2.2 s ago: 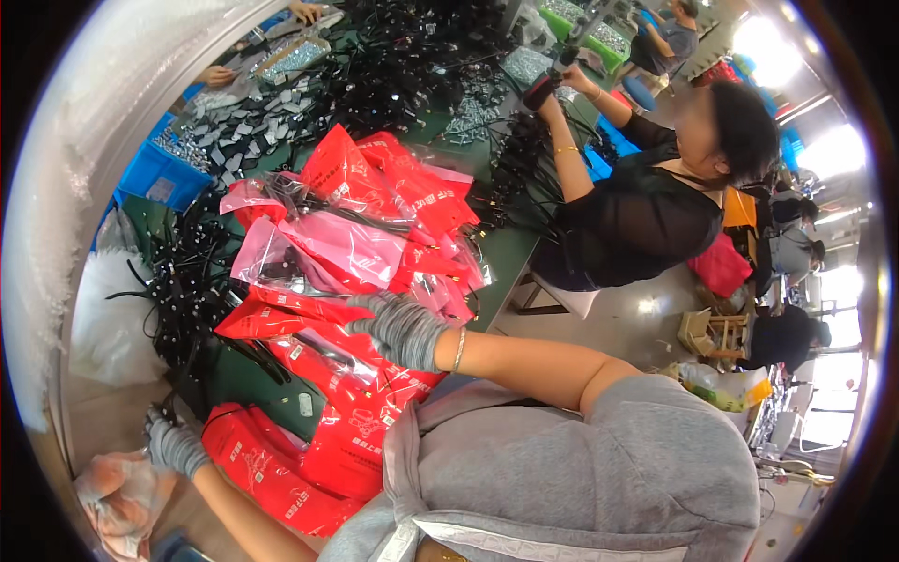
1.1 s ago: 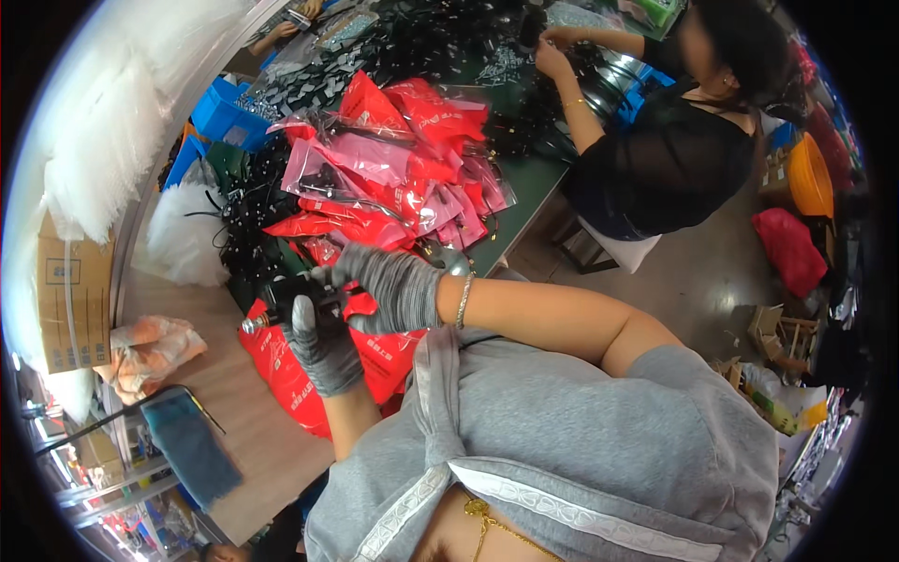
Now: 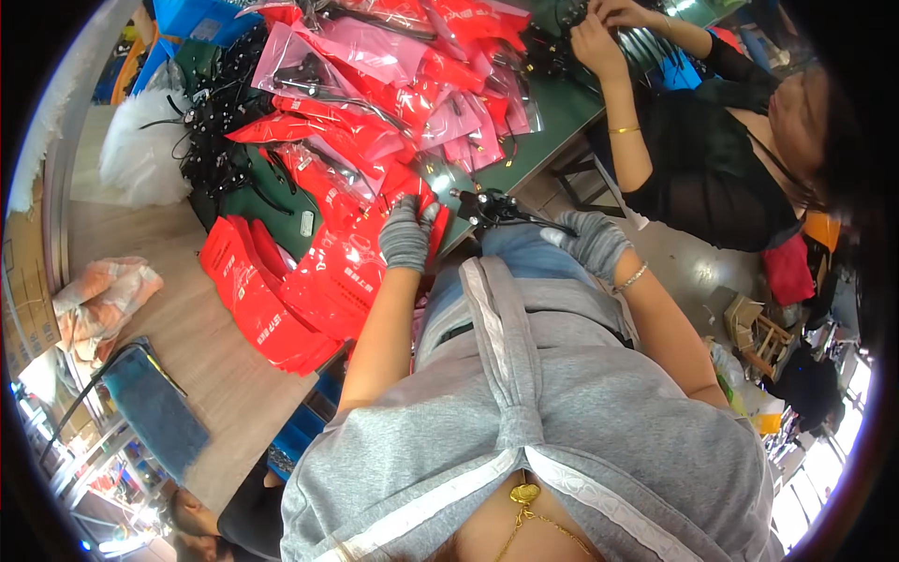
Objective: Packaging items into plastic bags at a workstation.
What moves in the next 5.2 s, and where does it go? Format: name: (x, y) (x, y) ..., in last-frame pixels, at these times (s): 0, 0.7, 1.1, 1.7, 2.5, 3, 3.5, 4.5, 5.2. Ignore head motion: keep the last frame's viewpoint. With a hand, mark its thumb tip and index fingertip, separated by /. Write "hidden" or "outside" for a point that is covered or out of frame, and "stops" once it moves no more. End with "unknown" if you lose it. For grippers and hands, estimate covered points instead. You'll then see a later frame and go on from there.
black lever assembly with cable: (487, 208) (450, 208) (422, 230) (422, 234) hidden hidden hidden hidden hidden
red plastic packaging bag: (391, 225) (380, 249) (378, 259) (402, 269) (247, 161) (328, 119) (308, 120) (334, 131) (334, 131)
black lever assembly with cable: hidden hidden hidden hidden hidden (249, 187) (249, 176) (274, 171) (388, 117)
red plastic packaging bag: hidden hidden hidden hidden hidden hidden hidden (355, 272) (368, 240)
left hand: (436, 208)/(410, 199) (415, 231)/(407, 224) (386, 233)/(379, 223) (405, 247)/(404, 238) (301, 229)/(307, 207) (273, 187)/(262, 199) (287, 221)/(291, 209) (304, 237)/(314, 212) (409, 209)/(398, 200)
right hand: (544, 236)/(555, 225) (503, 222)/(500, 233) (486, 237)/(487, 223) (458, 243)/(447, 214) (300, 164)/(258, 125) (355, 134)/(316, 117) (338, 154)/(309, 92) (366, 202)/(335, 159) (475, 136)/(478, 151)

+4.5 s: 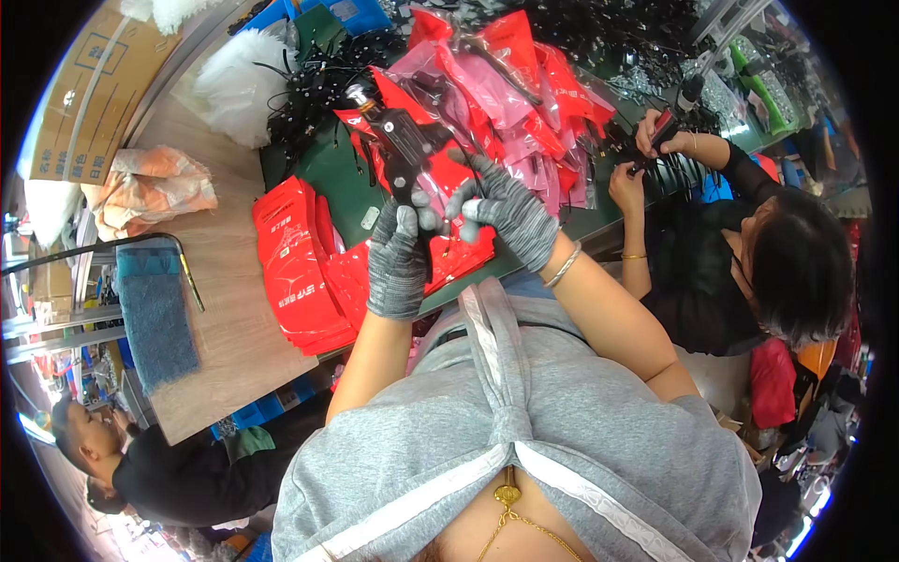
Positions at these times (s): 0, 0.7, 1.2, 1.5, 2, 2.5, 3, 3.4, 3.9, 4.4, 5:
black lever assembly with cable: (405, 148) (486, 153) (532, 192) (530, 196) (519, 221) (511, 231) (474, 244) (457, 260) (437, 263) hidden hidden
red plastic packaging bag: (435, 256) (425, 249) (427, 253) (423, 252) (418, 258) (419, 259) (432, 272) (432, 272) (419, 276) (438, 294) (379, 180)
left hand: (408, 209)/(421, 195) (471, 236)/(464, 226) (474, 222)/(455, 211) (459, 224)/(453, 207) (461, 253)/(448, 233) (454, 240)/(446, 238) (445, 248)/(439, 242) (434, 247)/(439, 238) (416, 243)/(421, 222) (445, 251)/(463, 234) (466, 246)/(470, 217)
right hand: (467, 205)/(451, 163) (549, 194)/(546, 208) (588, 244)/(581, 258) (590, 243)/(581, 258) (579, 258)/(576, 270) (572, 260)/(576, 262) (542, 262)/(549, 255) (527, 273)/(526, 253) (529, 262)/(507, 240) (492, 277)/(469, 261) (426, 204)/(390, 190)

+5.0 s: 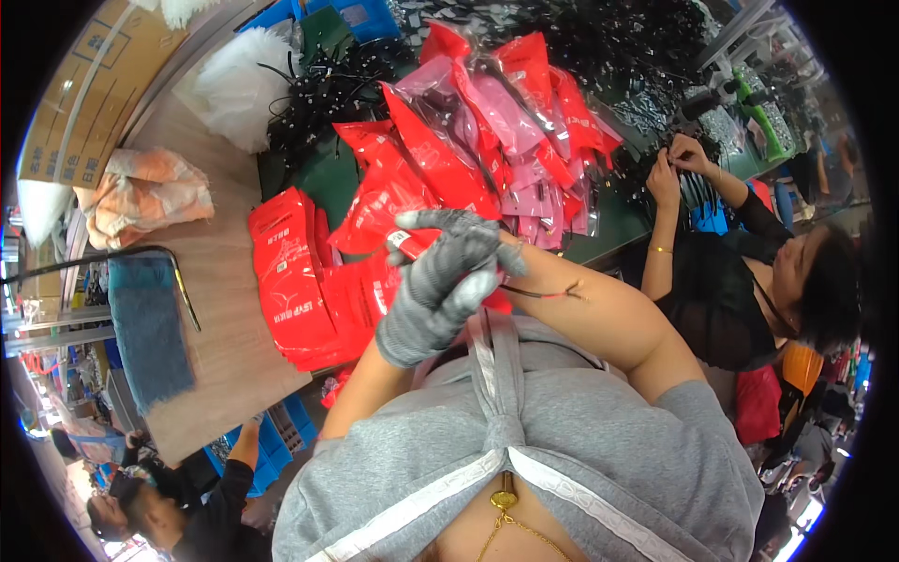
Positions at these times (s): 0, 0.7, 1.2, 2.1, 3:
black lever assembly with cable: hidden (417, 159) (391, 201) stops
red plastic packaging bag: (393, 208) (415, 165) (412, 177) (413, 222) (413, 222)
black lever assembly with cable: hidden hidden (304, 151) (533, 233) (505, 291)
left hand: (486, 287)/(489, 256) (383, 187)/(375, 182) (334, 239)/(331, 233) (481, 285)/(464, 268) (470, 288)/(459, 276)
right hand: (441, 236)/(403, 217) (456, 198)/(433, 177) (465, 223)/(445, 188) (571, 262)/(576, 244) (540, 302)/(545, 310)

